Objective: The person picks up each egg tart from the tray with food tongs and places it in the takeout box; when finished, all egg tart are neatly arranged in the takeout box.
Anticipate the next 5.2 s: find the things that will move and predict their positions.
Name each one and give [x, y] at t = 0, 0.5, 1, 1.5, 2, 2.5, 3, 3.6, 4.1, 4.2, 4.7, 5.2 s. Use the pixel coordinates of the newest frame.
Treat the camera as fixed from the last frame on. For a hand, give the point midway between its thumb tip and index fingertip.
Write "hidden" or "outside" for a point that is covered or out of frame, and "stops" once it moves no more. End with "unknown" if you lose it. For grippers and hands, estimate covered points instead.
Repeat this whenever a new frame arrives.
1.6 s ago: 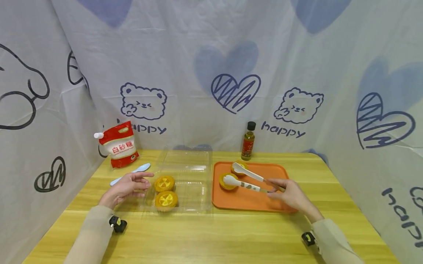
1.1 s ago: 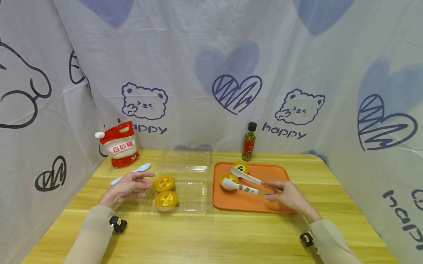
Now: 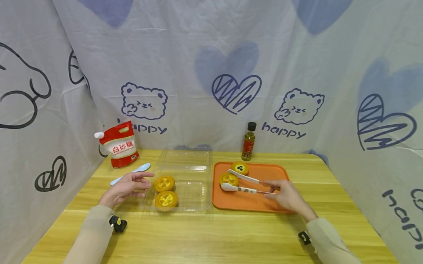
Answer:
white-tipped food tongs: [251, 186] [251, 182] [246, 179] [237, 180] [226, 182] [216, 180] [210, 181] [207, 183] [208, 183] [209, 183] [208, 183] [215, 181]
egg tart with yellow fruit: [229, 182] [228, 177] [223, 171] [213, 172] [202, 174] [192, 176] [188, 180] [184, 184] stops
right hand: [258, 186] [259, 183] [255, 182] [246, 183] [235, 184] [225, 181] [219, 181] [214, 182] [217, 182] [217, 181] [217, 181] [224, 180]

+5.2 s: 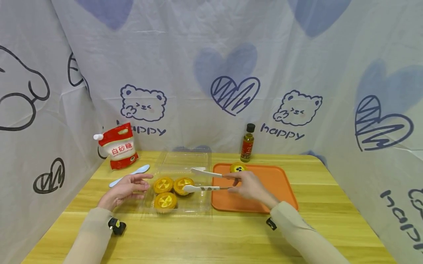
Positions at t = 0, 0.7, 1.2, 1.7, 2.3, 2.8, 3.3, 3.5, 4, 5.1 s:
white-tipped food tongs: [214, 182] [228, 176] [240, 176] [247, 176] [257, 175] [259, 176] [258, 176] [258, 176] [257, 175] [245, 176]
egg tart with blueberries: [239, 169] [239, 169] [239, 169] [239, 169] [239, 169] [239, 169] [239, 169] [239, 169] [237, 168] [222, 169]
right hand: [223, 181] [235, 177] [246, 177] [253, 178] [262, 176] [264, 177] [263, 176] [262, 176] [262, 176] [251, 178]

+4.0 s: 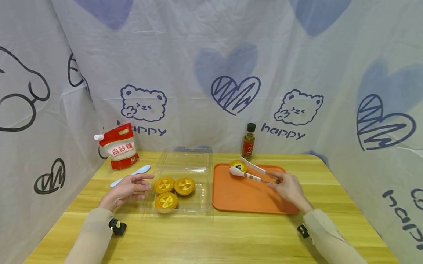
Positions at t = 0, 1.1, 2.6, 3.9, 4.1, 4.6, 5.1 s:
white-tipped food tongs: [258, 175] [245, 176] [222, 191] [217, 189] stops
egg tart with blueberries: [238, 168] [223, 169] [195, 194] [193, 201] stops
right hand: [263, 176] [252, 178] [231, 188] [226, 184] stops

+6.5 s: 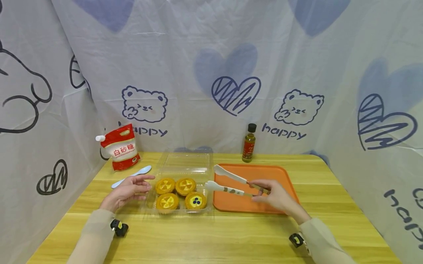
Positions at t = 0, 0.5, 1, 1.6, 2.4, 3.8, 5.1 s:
white-tipped food tongs: [239, 185] [251, 181] [267, 172] [282, 173] [299, 176] [303, 182] [306, 183]
right hand: [246, 187] [257, 184] [271, 180] [284, 181] [299, 182] [303, 188] [304, 189]

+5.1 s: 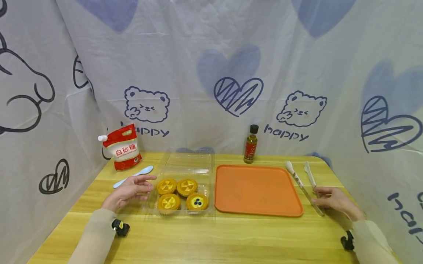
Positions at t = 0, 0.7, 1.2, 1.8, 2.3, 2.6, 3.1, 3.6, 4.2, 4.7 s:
clear plastic takeout box: [184, 187] [184, 187] [184, 187] [184, 187] [184, 187] [184, 187] [184, 186] [184, 181] [185, 178] [184, 178]
left hand: [155, 180] [156, 180] [156, 174] [159, 168] [163, 167] [164, 165] [163, 164] [160, 160] stops
right hand: [306, 191] [300, 184] [265, 181] [232, 175] [217, 174] [213, 171] [210, 169] [211, 163] [213, 158] [212, 161]

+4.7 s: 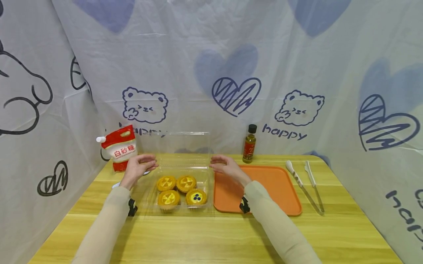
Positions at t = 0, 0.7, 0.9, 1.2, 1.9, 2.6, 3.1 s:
left hand: [157, 158] [155, 159] [156, 162] [157, 165] [155, 176] [153, 182] [152, 183]
right hand: [210, 161] [211, 160] [210, 162] [209, 165] [210, 179] [209, 184] [209, 185]

